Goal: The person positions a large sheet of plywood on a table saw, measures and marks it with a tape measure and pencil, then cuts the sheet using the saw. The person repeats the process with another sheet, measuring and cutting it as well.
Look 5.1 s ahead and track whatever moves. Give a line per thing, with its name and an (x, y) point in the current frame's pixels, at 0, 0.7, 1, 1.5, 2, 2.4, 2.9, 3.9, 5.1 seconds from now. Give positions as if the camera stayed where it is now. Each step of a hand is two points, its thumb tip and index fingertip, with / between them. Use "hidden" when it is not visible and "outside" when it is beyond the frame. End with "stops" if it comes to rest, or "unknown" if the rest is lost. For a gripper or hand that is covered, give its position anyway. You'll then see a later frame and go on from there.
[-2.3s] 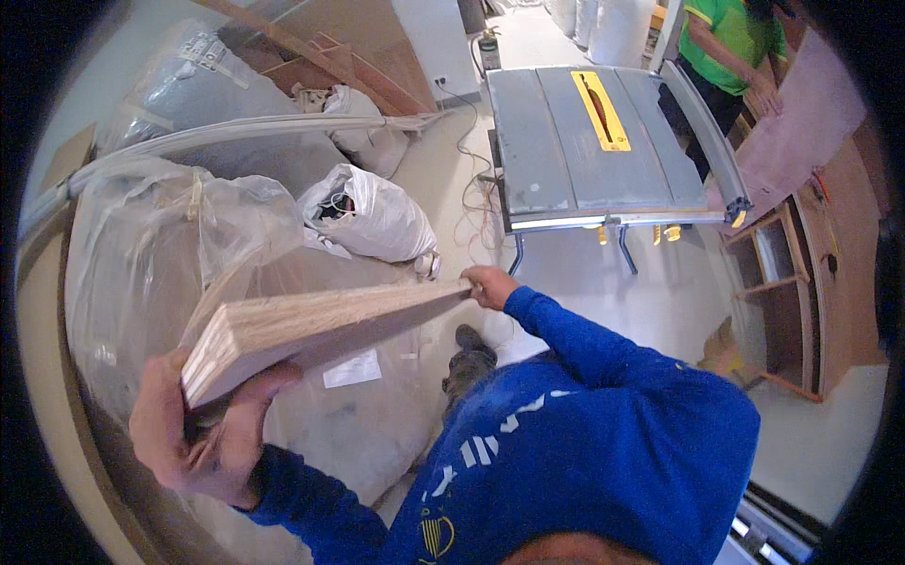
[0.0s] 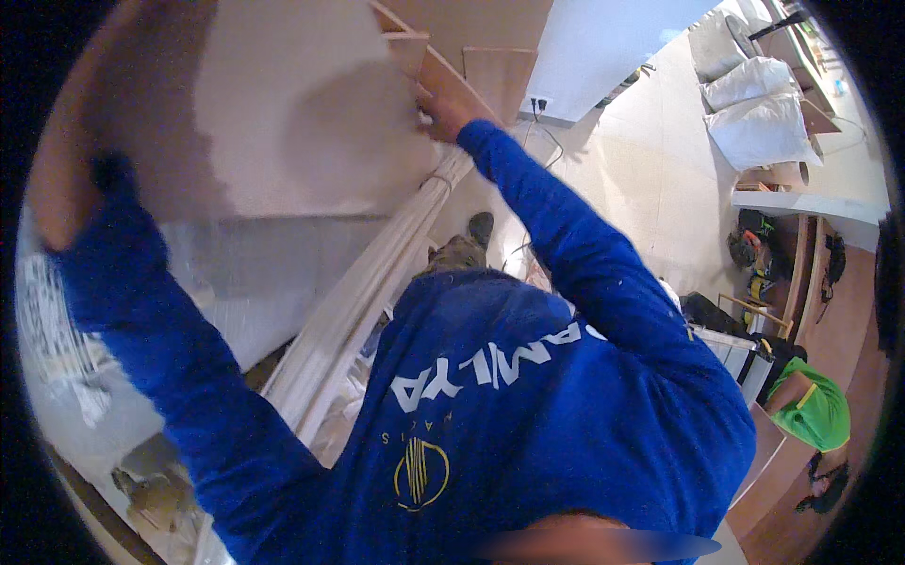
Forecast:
narrow plywood board: (254, 113) (349, 139) (427, 313) stops
left hand: outside (293, 62)/(264, 69) (390, 33)/(357, 20) (697, 240)/(724, 188) outside outside outside (536, 562)/(538, 559) (574, 461)/(569, 456)
right hand: (416, 128)/(416, 108) (521, 259)/(530, 259) (498, 310)/(499, 319) (499, 372)/(491, 362) (461, 425)/(451, 417) (445, 412)/(434, 401) (440, 446)/(430, 441) (501, 503)/(499, 497) (578, 489)/(572, 489)

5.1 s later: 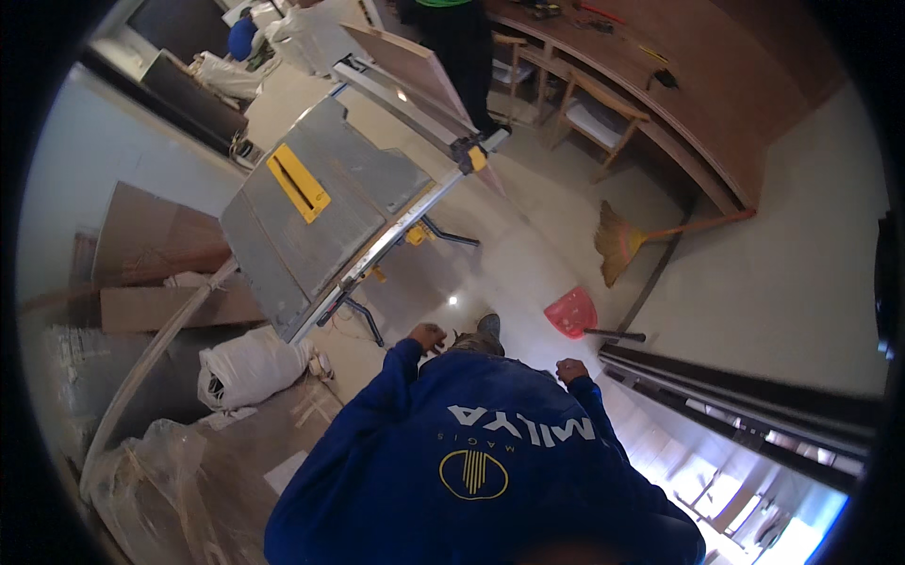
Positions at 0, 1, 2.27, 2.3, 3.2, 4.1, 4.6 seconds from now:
large plywood sheet: (421, 85) (437, 89) (399, 200) (396, 203) (508, 165) (500, 161) (597, 71)
left hand: (445, 335)/(444, 338) (360, 53)/(351, 86) (320, 236)/(295, 221) (307, 267)/(285, 250) (358, 347)/(362, 354) (293, 294)/(288, 300) (524, 48)/(501, 42)
right hand: (557, 362)/(557, 370) (442, 139)/(440, 112) (564, 181)/(547, 186) (567, 188)/(550, 192) (555, 178)/(539, 186) (598, 256)/(605, 259) (622, 182)/(625, 190)

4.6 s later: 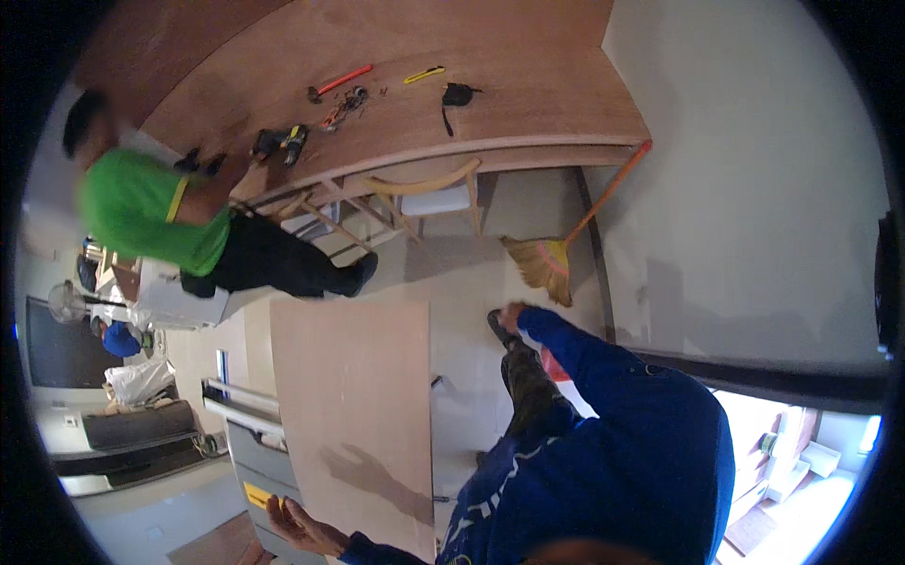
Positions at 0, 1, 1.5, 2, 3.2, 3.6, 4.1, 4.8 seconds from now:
black tape measure with green blade: (457, 95) (456, 113) (458, 115) (471, 118) outside outside outside outside
left hand: (285, 504)/(268, 502) (317, 419)/(295, 414) (334, 395)/(310, 387) (349, 374)/(325, 364) outside outside outside outside
right hand: (498, 326)/(507, 322) (456, 127)/(452, 102) (461, 127)/(461, 107) (468, 130)/(472, 116) outside outside outside outside

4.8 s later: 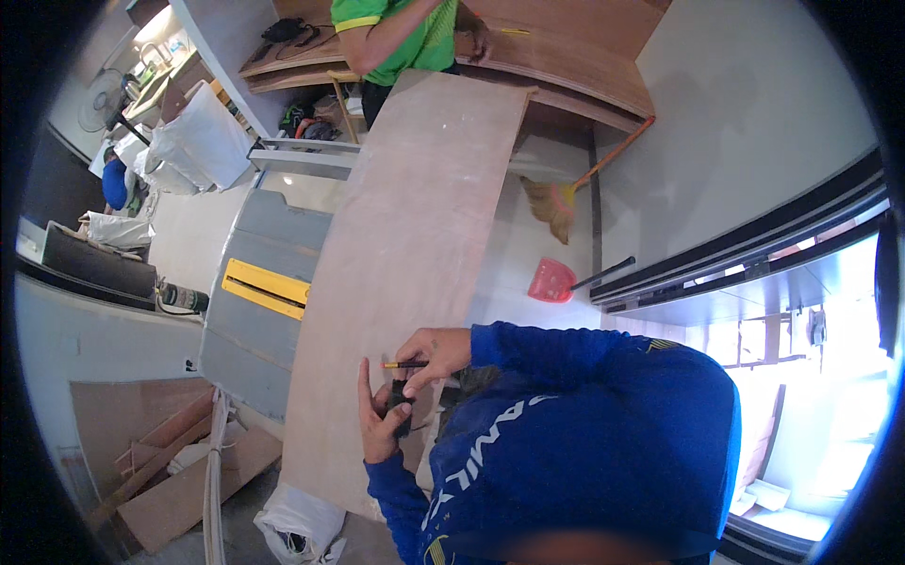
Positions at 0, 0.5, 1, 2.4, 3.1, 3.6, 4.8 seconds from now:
black tape measure with green blade: (399, 407) (399, 493) (386, 493) (396, 503) (394, 511) (401, 511) (405, 513)
black pencil with yellow end: (406, 364) (467, 156) (528, 95) (466, 265) (458, 293) (441, 326) (422, 341)
left hand: (409, 409)/(368, 362) (398, 486)/(397, 480) (379, 492)/(377, 494) (390, 478)/(391, 479) (390, 495)/(387, 494) (393, 502)/(390, 501) (397, 502)/(391, 503)
right hand: (406, 396)/(407, 384) (456, 165)/(461, 172) (517, 99)/(531, 89) (468, 244)/(459, 265) (448, 297)/(440, 298) (431, 345)/(425, 346) (418, 362)/(419, 361)

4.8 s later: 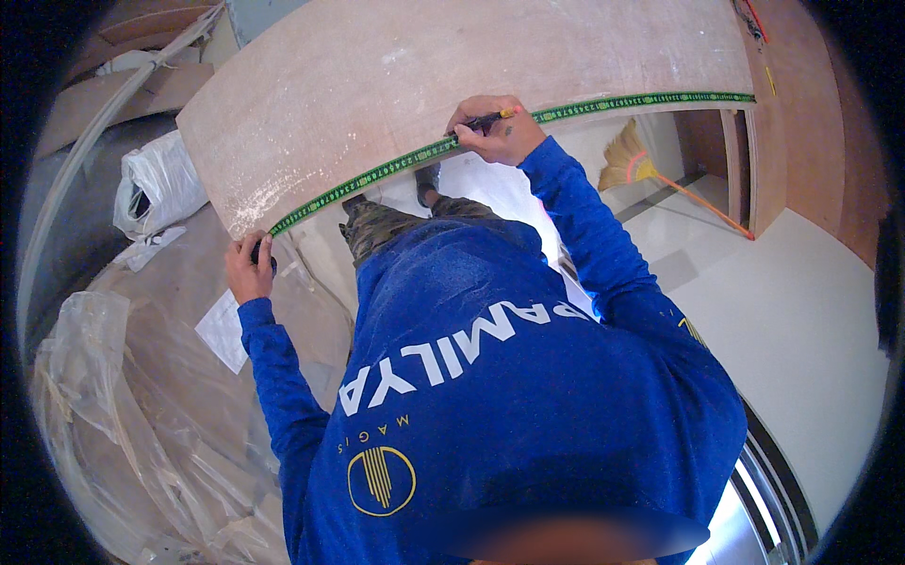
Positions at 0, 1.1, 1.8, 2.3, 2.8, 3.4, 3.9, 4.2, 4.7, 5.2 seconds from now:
black tape measure with green blade: (264, 257) (264, 256) (265, 256) (265, 257) (266, 257) (266, 259) (265, 260) (271, 266) (271, 266) (272, 276)
black pencil with yellow end: (485, 120) (482, 122) (482, 123) (481, 121) (481, 121) (482, 123) (586, 113) (645, 130) (577, 115) (580, 117)
left hand: (267, 239)/(260, 235) (268, 238)/(262, 234) (268, 237)/(262, 235) (268, 238)/(262, 234) (268, 239)/(263, 236) (269, 239)/(262, 235) (268, 241)/(261, 238) (267, 243)/(260, 238) (265, 244)/(259, 240) (261, 256)/(254, 254)
right hand: (458, 132)/(456, 132) (459, 135)/(456, 134) (458, 135)/(457, 134) (457, 133)/(456, 132) (456, 133)/(456, 131) (458, 135)/(454, 132) (576, 85)/(538, 81) (652, 100)/(621, 105) (563, 127)/(563, 106) (565, 123)/(569, 103)

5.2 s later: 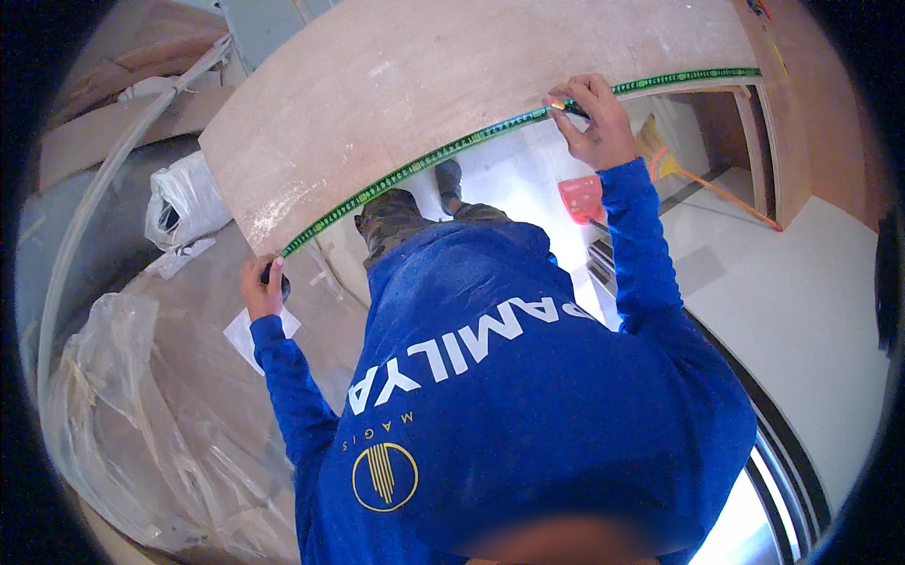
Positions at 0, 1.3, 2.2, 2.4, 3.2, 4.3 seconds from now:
black tape measure with green blade: (277, 280) (304, 301) (397, 237) (389, 241) (282, 180) (301, 165)
black pencil with yellow end: (570, 107) (520, 91) (458, 158) (515, 105) outside (450, 25)
left hand: (277, 262)/(271, 260) (333, 292)/(338, 283) (414, 214)/(415, 218) (406, 215)/(407, 229) (297, 170)/(293, 184) (312, 144)/(307, 152)
right hand: (556, 115)/(557, 93) (507, 72)/(495, 91) (437, 169)/(443, 175) (492, 108)/(485, 117) outside/(618, 2) (432, 2)/(418, 38)

